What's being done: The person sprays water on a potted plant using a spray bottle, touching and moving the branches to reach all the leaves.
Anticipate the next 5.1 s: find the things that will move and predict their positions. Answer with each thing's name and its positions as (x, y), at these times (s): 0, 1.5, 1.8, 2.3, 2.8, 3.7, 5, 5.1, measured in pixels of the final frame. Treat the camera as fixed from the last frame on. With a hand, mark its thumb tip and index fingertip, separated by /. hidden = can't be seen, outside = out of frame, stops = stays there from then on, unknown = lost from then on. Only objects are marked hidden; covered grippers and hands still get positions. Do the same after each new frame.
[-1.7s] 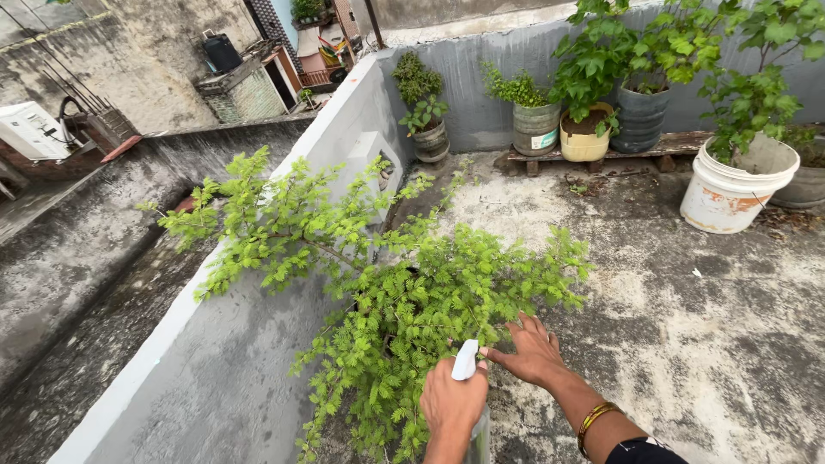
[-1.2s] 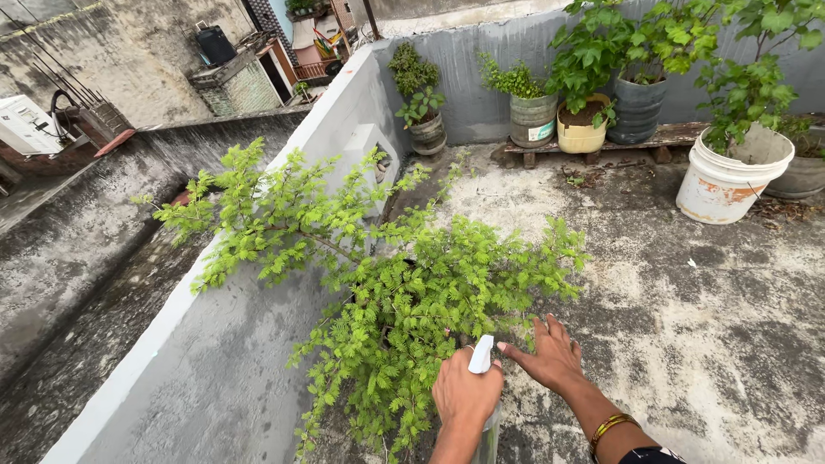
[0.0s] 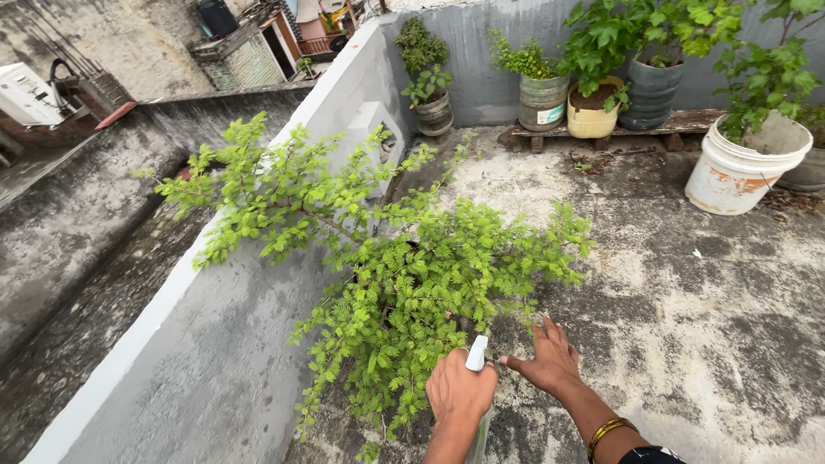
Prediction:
clear spray bottle with white nozzle: (480, 407) (400, 409) (374, 408) (340, 380) (327, 358) (377, 316) (450, 279) (447, 284)
left hand: (484, 365)/(470, 366) (399, 362)/(382, 359) (378, 363)/(363, 362) (343, 337)/(340, 346) (331, 321)/(324, 327) (390, 254)/(364, 247) (406, 251)/(389, 224) (408, 254)/(389, 227)
right hand: (501, 362)/(536, 323) (418, 366)/(437, 316) (403, 371)/(428, 323) (382, 332)/(407, 298) (379, 313)/(403, 275) (373, 316)/(388, 274) (430, 232)/(443, 246) (428, 235)/(441, 248)

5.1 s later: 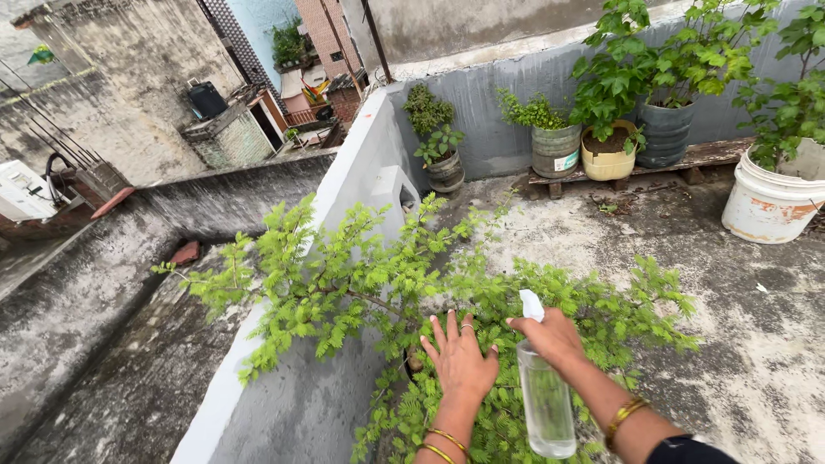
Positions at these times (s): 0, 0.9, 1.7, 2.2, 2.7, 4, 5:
clear spray bottle with white nozzle: (544, 380) (564, 408) (622, 415) (626, 426) (620, 439) (570, 463) (578, 457)
left hand: (495, 350)/(464, 317) (524, 369)/(498, 333) (585, 406)/(556, 341) (574, 406)/(550, 346) (545, 393)/(524, 344) (482, 425)/(454, 400) (495, 412)/(466, 383)
right hand: (512, 323)/(526, 334) (550, 349)/(562, 366) (611, 343)/(614, 354) (611, 352)/(611, 359) (594, 374)/(590, 376) (530, 399)/(539, 399) (549, 388)/(560, 403)

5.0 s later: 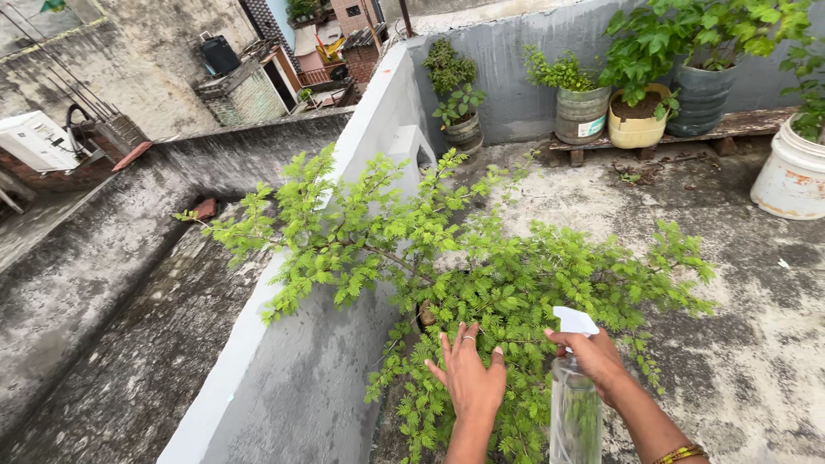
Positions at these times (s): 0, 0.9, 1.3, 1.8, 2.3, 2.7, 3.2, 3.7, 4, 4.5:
clear spray bottle with white nozzle: (575, 398) (561, 429) outside outside (477, 392) (470, 384) (470, 354) (454, 342) (410, 344) (362, 368)
left hand: (498, 354)/(472, 327) (464, 399)/(423, 380) (449, 425)/(406, 404) (433, 408)/(392, 381) (373, 328)/(333, 314) (386, 331)/(349, 317) (388, 323)/(353, 316) (358, 318)/(325, 309) (328, 313)/(304, 298) (330, 302)/(322, 283)
right hand: (551, 335)/(561, 350) (518, 379)/(537, 360) (511, 425)/(524, 410) (484, 402)/(499, 393) (446, 333)/(472, 328) (431, 324)/(443, 328) (423, 311)/(444, 315) (411, 301)/(434, 305) (382, 312)/(407, 315) (344, 334)/(373, 332)

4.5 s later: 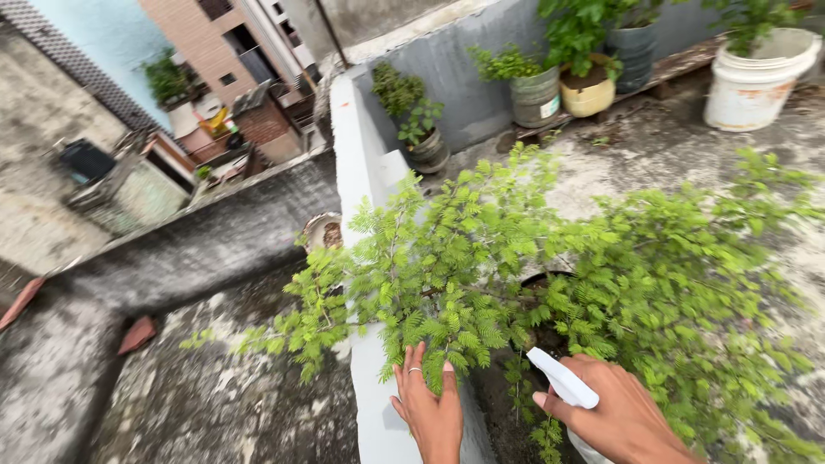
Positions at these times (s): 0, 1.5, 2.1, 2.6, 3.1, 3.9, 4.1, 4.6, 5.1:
clear spray bottle with white nozzle: (586, 432) (519, 345) (532, 285) (546, 247) (557, 228) (521, 260) (516, 268) (520, 316) (486, 361)
left hand: (448, 367)/(420, 348) (399, 314)/(370, 286) (397, 281)/(368, 250) (407, 266)/(376, 236) (418, 263)/(387, 236) (400, 277)/(369, 254) (399, 278)/(368, 255) (393, 298)/(374, 273) (382, 329)/(360, 310)
right hand: (539, 397)/(557, 378) (444, 307)/(461, 294) (457, 241)/(482, 222) (480, 199)/(488, 200) (485, 179)/(496, 174) (449, 219)/(467, 210) (446, 226)/(466, 207) (450, 280)/(464, 266) (422, 321)/(446, 313)

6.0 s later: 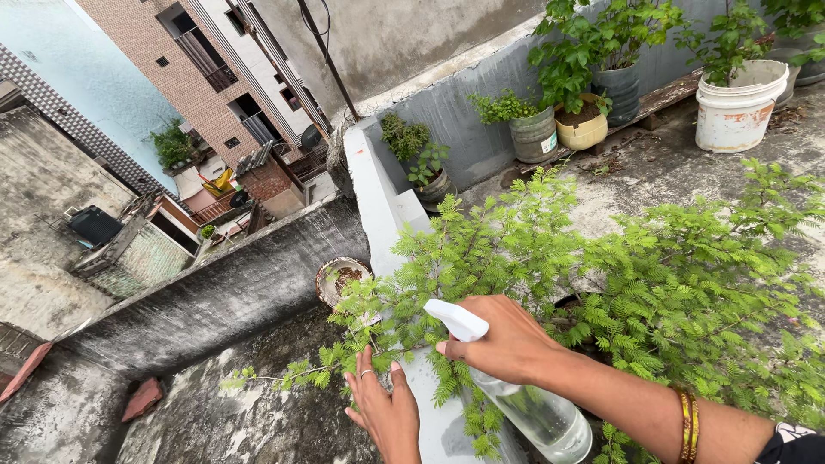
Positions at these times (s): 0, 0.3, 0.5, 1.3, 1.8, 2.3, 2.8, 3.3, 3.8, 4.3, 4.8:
clear spray bottle with white nozzle: (516, 391) (519, 390) (522, 391) (534, 446) (539, 462) outside (554, 457) (585, 449) outside outside (648, 461)
left hand: (395, 366)/(367, 350) (398, 369)/(368, 352) (399, 368)/(369, 352) (407, 408)/(376, 387) (362, 419)/(318, 417) (316, 430)/(299, 416) (351, 422)/(339, 409) (397, 403)/(391, 388) (433, 397)/(427, 386) (441, 397)/(436, 386) (477, 374)/(472, 358)
right hand: (444, 353)/(465, 342) (447, 346)/(478, 338) (448, 346)/(475, 338) (462, 414)/(485, 403) (456, 426)/(488, 406) (438, 430)/(474, 418) (466, 414)/(502, 409) (506, 394)/(538, 391) (564, 437)/(567, 412) (561, 427)/(582, 420) (587, 399)/(602, 396)

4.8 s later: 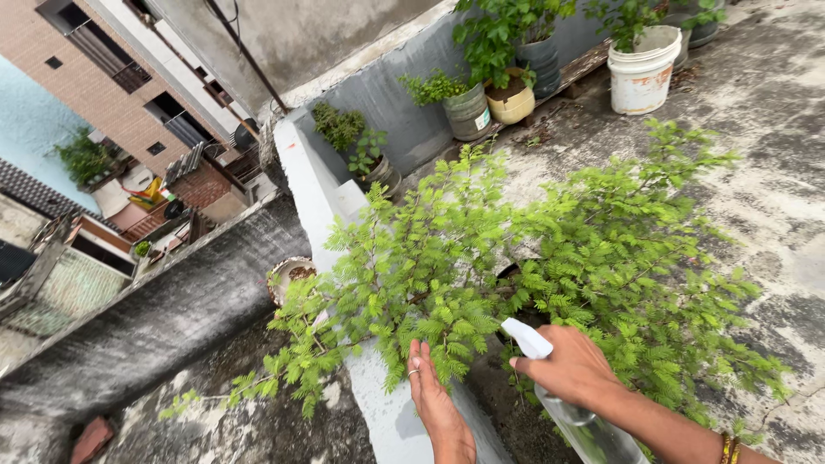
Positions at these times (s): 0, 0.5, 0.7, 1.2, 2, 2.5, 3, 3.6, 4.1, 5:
clear spray bottle with white nozzle: (574, 410) (607, 425) (602, 404) (606, 365) (652, 322) (683, 290) (705, 295) (699, 277) (687, 290) (698, 263)
left hand: (415, 358)/(412, 342) (441, 349)/(443, 338) (446, 341)/(446, 331) (434, 308)/(432, 299) (476, 265)/(468, 263) (488, 257)/(476, 255) (520, 245)/(504, 244) (519, 246)/(500, 242) (509, 248)/(491, 243) (518, 218)/(498, 211)
right hand: (517, 363)/(531, 358) (547, 388)/(565, 382) (537, 371)/(558, 365) (542, 320)/(558, 316) (581, 278)/(604, 275) (616, 246)/(630, 245) (631, 246)/(651, 244) (637, 230)/(646, 235) (622, 240)/(639, 242) (639, 209)/(653, 219)

